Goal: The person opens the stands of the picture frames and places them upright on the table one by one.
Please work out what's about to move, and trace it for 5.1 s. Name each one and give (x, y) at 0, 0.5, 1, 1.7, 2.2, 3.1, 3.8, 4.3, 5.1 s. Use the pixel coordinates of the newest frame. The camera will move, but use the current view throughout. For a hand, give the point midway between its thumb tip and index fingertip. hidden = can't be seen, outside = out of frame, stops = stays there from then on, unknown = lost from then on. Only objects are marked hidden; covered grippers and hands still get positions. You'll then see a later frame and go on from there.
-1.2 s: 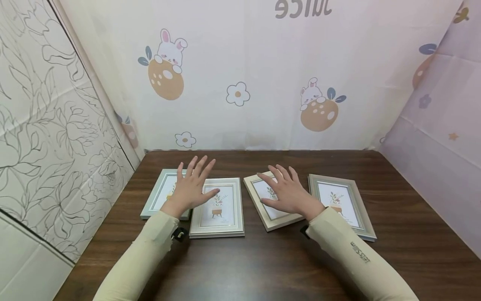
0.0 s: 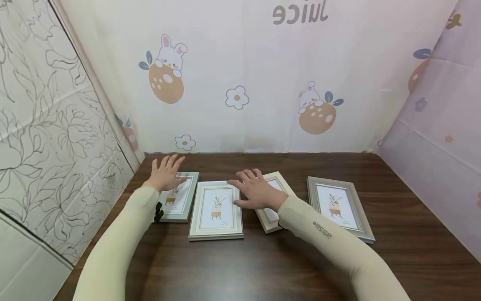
pale blue-green picture frame: (172, 196) (172, 196) (173, 196) (170, 192) (166, 193) (167, 186) (190, 176) (210, 167) (225, 169)
left hand: (191, 167) (188, 170) (189, 175) (185, 167) (179, 163) (181, 155) (209, 150) (221, 154) (222, 163)
right hand: (237, 193) (234, 196) (233, 202) (240, 194) (249, 189) (266, 186) (283, 185) (293, 182) (303, 182)

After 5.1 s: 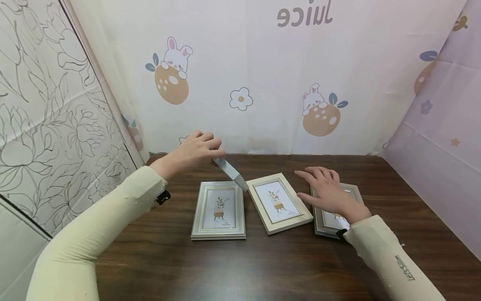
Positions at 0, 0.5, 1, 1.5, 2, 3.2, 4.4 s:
pale blue-green picture frame: (228, 170) (240, 173) (248, 175) (254, 178) (256, 178) (257, 181) (258, 182)
left hand: (225, 164) (229, 168) (235, 172) (240, 176) (242, 177) (249, 181) (253, 178)
right hand: (305, 183) (308, 182) (306, 180) (292, 172) (275, 168) (276, 163) (277, 160)

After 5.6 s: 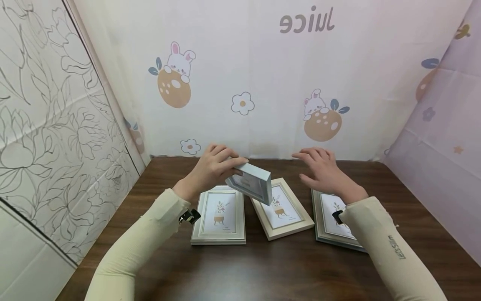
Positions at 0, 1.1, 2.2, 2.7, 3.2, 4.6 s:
pale blue-green picture frame: (247, 181) (239, 178) (246, 178) (247, 177) (245, 175) (237, 155)
left hand: (251, 168) (249, 159) (257, 156) (258, 153) (256, 149) (248, 131)
right hand: (305, 166) (310, 176) (275, 183) (274, 182) (274, 180) (262, 159)

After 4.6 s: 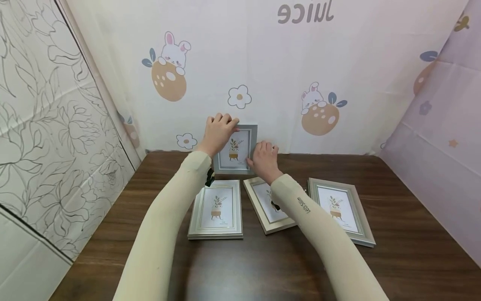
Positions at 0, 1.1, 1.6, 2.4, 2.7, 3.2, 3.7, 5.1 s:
left hand: (246, 125) (247, 130) (245, 131) (245, 133) (245, 133) (238, 143) (230, 163) (221, 185)
right hand: (260, 154) (260, 159) (259, 159) (260, 160) (260, 159) (269, 160) (276, 170) (278, 185)

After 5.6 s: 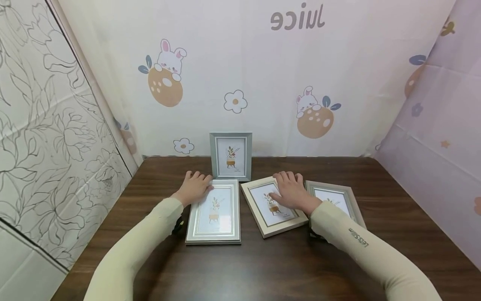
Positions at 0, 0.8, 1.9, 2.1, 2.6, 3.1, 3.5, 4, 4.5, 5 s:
white picture frame: (214, 211) (215, 206) (218, 194) (220, 192) (225, 184) (235, 175) (238, 175) (247, 177) (255, 179) (261, 180)
left hand: (219, 184) (218, 174) (231, 160) (236, 159) (245, 161) (240, 166) (236, 169) (240, 176) (245, 181) (248, 182)
right hand: (279, 185) (283, 182) (290, 177) (292, 177) (294, 177) (297, 175) (300, 176) (303, 174) (298, 171) (284, 160)

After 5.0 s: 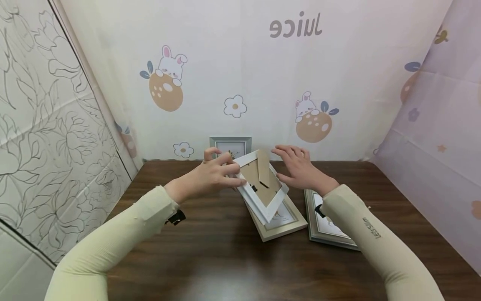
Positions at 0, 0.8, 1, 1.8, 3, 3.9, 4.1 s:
white picture frame: (260, 182) (260, 185) (259, 184) (259, 185) (259, 188) (252, 186) (250, 181)
right hand: (283, 163) (271, 162) (272, 162) (281, 157) (282, 157) (302, 163) (304, 165)

